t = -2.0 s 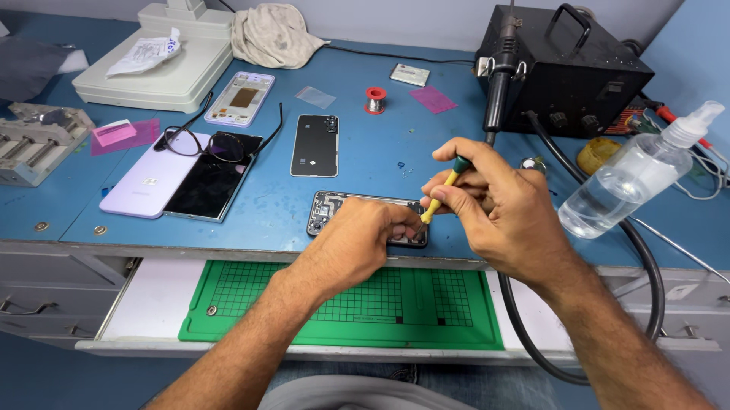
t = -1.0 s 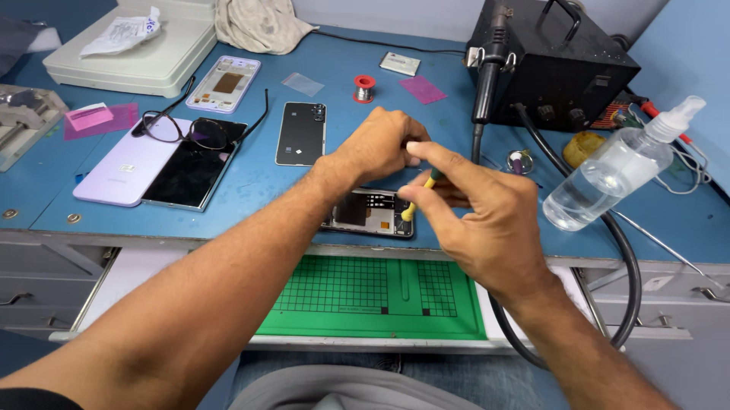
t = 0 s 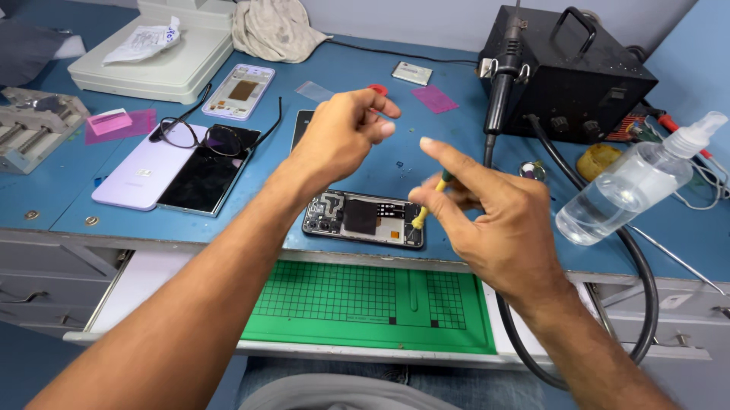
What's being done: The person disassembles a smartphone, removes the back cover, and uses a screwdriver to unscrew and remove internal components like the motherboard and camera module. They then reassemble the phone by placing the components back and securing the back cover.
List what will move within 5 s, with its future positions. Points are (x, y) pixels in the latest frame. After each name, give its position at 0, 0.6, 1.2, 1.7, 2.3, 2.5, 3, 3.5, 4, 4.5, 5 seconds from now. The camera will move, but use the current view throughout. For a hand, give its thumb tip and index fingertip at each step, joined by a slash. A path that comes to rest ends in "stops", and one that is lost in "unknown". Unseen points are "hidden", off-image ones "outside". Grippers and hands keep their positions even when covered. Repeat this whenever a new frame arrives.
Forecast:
yellow screwdriver with green cap: (430, 202) (430, 204) (401, 93) (368, 119) (354, 149) (350, 153) (355, 155) (358, 157) (360, 155) (381, 156) (546, 109)
opened black smartphone with exposed internals: (364, 220) (364, 220) (364, 220) (364, 220) (364, 220) (364, 220) (364, 220) (364, 220) (371, 213) (392, 221) (395, 226)
left hand: (394, 124)/(391, 117) (385, 205)/(393, 196) (353, 160)/(368, 158) (348, 172)/(354, 159) (337, 180)/(345, 156) (329, 187)/(340, 140) (336, 204)/(338, 153) (341, 206)/(340, 157) (339, 194)/(334, 154) (362, 194)/(362, 155) (405, 159)/(411, 149)
right hand: (426, 190)/(423, 141) (423, 197)/(418, 152) (407, 67)/(414, 14) (369, 105)/(358, 73) (348, 145)/(344, 115) (341, 137)/(333, 103) (349, 134)/(345, 98) (344, 142)/(342, 100) (352, 144)/(349, 104) (375, 141)/(367, 105) (563, 91)/(587, 55)

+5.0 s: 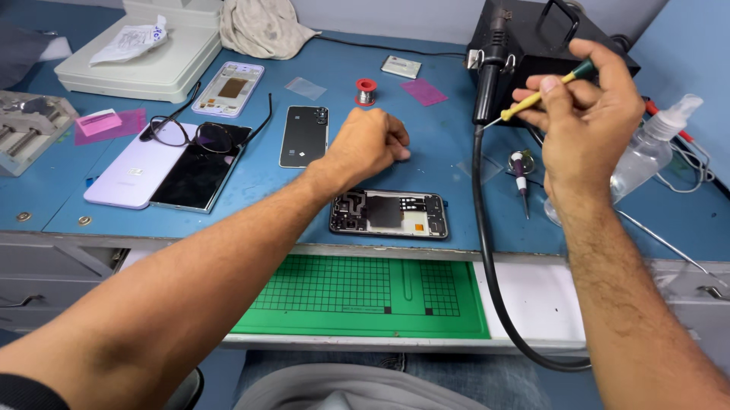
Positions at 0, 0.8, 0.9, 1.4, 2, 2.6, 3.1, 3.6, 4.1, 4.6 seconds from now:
yellow screwdriver with green cap: (534, 98) (510, 108) (509, 105) (448, 87) (415, 116) (382, 164) (383, 167) (380, 162) stops
left hand: (399, 151)/(404, 142) (394, 152)/(407, 146) (400, 144)/(413, 139) (394, 136)/(404, 133) (384, 170)/(391, 165) (360, 202)/(371, 186) (367, 153)/(383, 136) (398, 161)/(406, 149) (391, 159)/(390, 149) (383, 110)/(383, 103)
right hand: (550, 80)/(572, 43) (519, 89)/(536, 54) (517, 85)/(534, 50) (463, 63)/(475, 27) (416, 94)/(419, 68) (383, 157)/(373, 131) (370, 160)/(366, 124) (372, 158)/(363, 113) (379, 156)/(372, 120) (373, 152)/(365, 115)

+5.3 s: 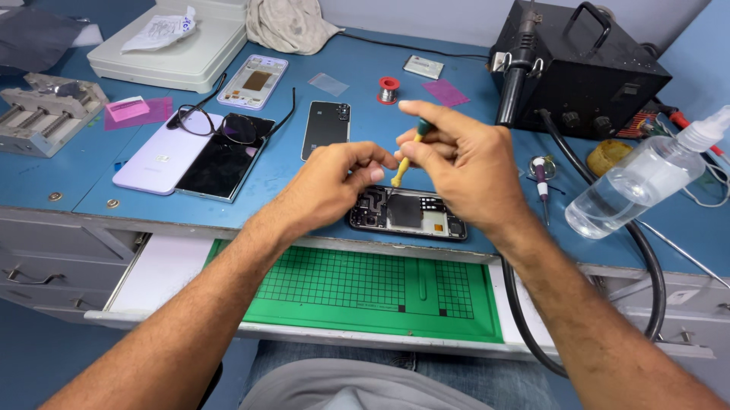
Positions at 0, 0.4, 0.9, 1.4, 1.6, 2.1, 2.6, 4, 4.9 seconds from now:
yellow screwdriver with green cap: (407, 158) (440, 131) (438, 133) (413, 179) (411, 182) (408, 189) (406, 190) (399, 184) (431, 129)
left hand: (384, 171)/(393, 164) (386, 185)/(402, 180) (391, 184)/(406, 179) (386, 215)/(404, 185) (381, 214)/(403, 177) (401, 163)/(411, 145) (442, 176)/(435, 165) (365, 171)/(373, 162) (374, 177)/(386, 168)
right hand: (410, 141)/(408, 103) (455, 107)/(462, 71) (455, 110)/(458, 75) (420, 163)/(410, 135) (416, 169)/(405, 143) (399, 181)/(392, 141) (396, 185)/(388, 134) (396, 183)/(383, 132) (438, 122)/(452, 67)

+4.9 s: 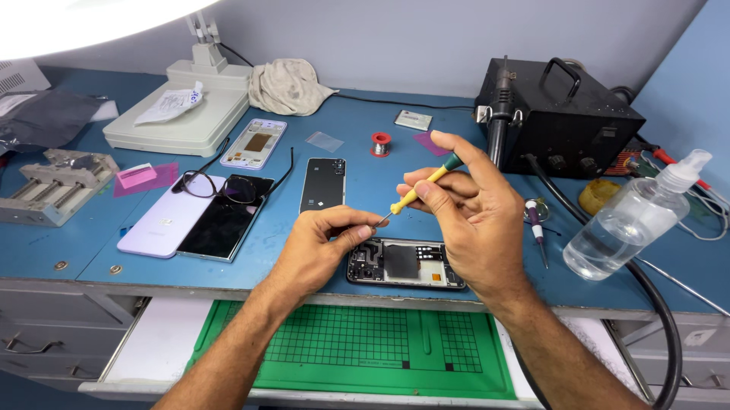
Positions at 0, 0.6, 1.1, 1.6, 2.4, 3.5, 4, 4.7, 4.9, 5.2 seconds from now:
yellow screwdriver with green cap: (419, 190) (400, 184) (368, 192) (361, 199) (364, 199) (546, 120) (477, 129) (398, 180) (389, 209) (387, 216)
left hand: (371, 231)/(382, 223) (371, 224)/(382, 220) (344, 226)/(361, 219) (364, 236)/(354, 198) (347, 233)/(337, 168) (429, 206)/(433, 197) (426, 179)/(436, 172) (375, 228)/(384, 224) (372, 246)/(380, 242) (368, 252)/(379, 244)
right hand: (424, 184)/(432, 137) (401, 172)/(402, 142) (371, 181)/(361, 155) (349, 192)/(346, 162) (356, 187)/(347, 145) (551, 107)/(581, 65) (483, 118)/(498, 79) (397, 171)/(393, 139) (385, 203)/(378, 173) (384, 214)/(375, 183)

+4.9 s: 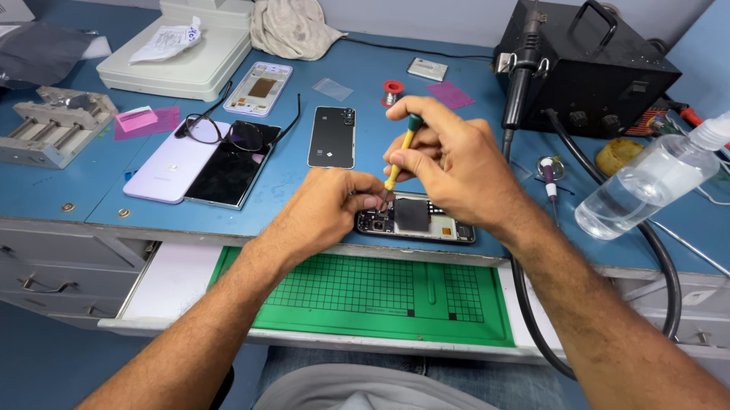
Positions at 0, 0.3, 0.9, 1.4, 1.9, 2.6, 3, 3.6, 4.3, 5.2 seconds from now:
yellow screwdriver with green cap: (400, 157) (398, 165) (385, 175) (388, 175) (393, 168) (406, 142) (396, 130) (385, 149) (379, 158) (378, 163)
left hand: (379, 198)/(388, 194) (375, 204)/(386, 196) (416, 163)/(408, 156) (426, 159)/(429, 153) (361, 117)/(359, 118) (367, 195)/(377, 188) (362, 183)/(374, 180) (369, 193)/(375, 181) (361, 189)/(368, 175) (412, 159)/(417, 146)
right hand: (397, 150)/(391, 117) (395, 162)/(387, 127) (377, 167)/(367, 120) (381, 171)/(373, 115) (378, 162)/(371, 110) (405, 127)/(407, 85) (403, 110)/(404, 63) (391, 132)/(378, 100) (375, 157)/(365, 124) (369, 156)/(362, 111)

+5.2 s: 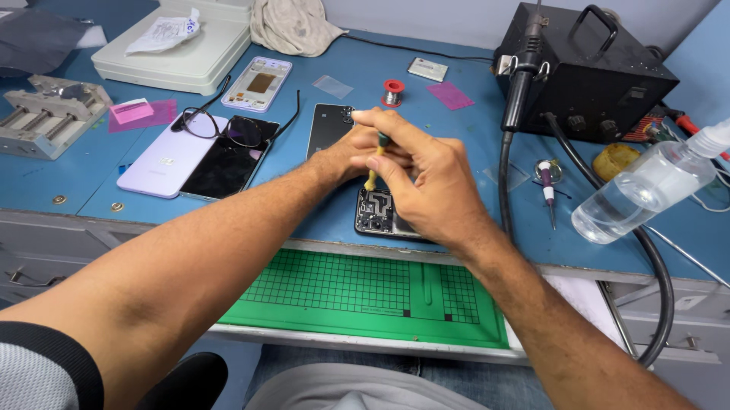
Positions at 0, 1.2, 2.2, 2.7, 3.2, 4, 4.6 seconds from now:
yellow screwdriver with green cap: (375, 166) (408, 131) (376, 170) (372, 179) (377, 185) (373, 183) (459, 103)
left hand: (410, 162)/(415, 148) (367, 180)/(379, 176) (336, 216)/(370, 208) (358, 218)/(367, 198) (359, 201)/(375, 149) (418, 169)/(418, 162) (399, 137)/(416, 140)
right hand: (367, 159)/(360, 112) (421, 109)/(426, 62) (381, 164)/(366, 132) (365, 181)/(360, 141) (362, 175)/(356, 124) (363, 182)/(357, 131) (476, 83)/(491, 36)

